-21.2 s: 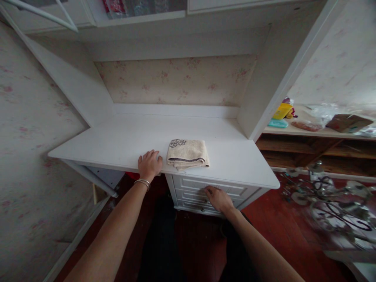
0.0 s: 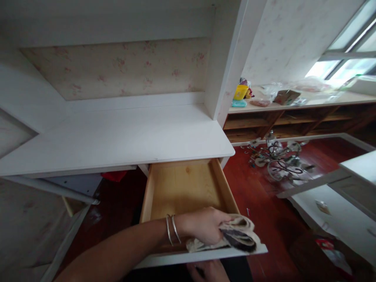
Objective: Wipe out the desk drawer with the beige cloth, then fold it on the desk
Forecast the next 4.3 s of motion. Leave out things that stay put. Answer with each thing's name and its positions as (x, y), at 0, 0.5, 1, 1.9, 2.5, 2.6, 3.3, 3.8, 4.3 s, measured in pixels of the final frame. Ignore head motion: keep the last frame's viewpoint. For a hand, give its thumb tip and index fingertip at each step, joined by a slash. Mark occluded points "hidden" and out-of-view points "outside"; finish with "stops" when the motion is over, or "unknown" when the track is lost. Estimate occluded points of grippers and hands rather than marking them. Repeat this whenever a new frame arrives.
beige patterned cloth: (232, 234) (238, 219) (213, 169) (182, 238) (167, 240) (196, 237) (170, 202) (118, 221) (141, 214)
white-fronted wooden drawer: (191, 205) (192, 209) (192, 213) (191, 198) (187, 200) (190, 199) (203, 194) (183, 177) (178, 171)
left hand: (227, 239)/(230, 236) (229, 231)/(254, 230) (208, 174)/(221, 166) (165, 248)/(185, 249) (149, 253)/(175, 248) (186, 252)/(204, 244) (165, 215)/(181, 197) (104, 222)/(101, 221) (133, 214)/(136, 207)

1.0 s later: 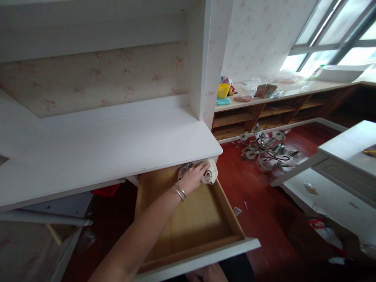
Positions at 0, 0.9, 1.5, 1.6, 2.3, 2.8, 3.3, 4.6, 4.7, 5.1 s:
beige patterned cloth: (203, 171) (175, 252) (160, 258) (189, 248) (157, 216) (102, 248) (130, 233) (192, 173) (202, 171) (207, 175)
white-fronted wooden drawer: (188, 219) (183, 205) (178, 209) (180, 208) (193, 200) (170, 186) (165, 180) (156, 165) stops
left hand: (199, 177)/(211, 167) (158, 267)/(179, 264) (142, 276)/(168, 264) (180, 267)/(198, 255) (152, 232)/(167, 210) (85, 253)/(82, 251) (122, 234)/(125, 226) (190, 170)/(188, 169) (199, 169)/(196, 167) (206, 172)/(204, 170)
right hand: (190, 276)/outside (183, 256)/(183, 260) (183, 256)/(181, 260) unknown

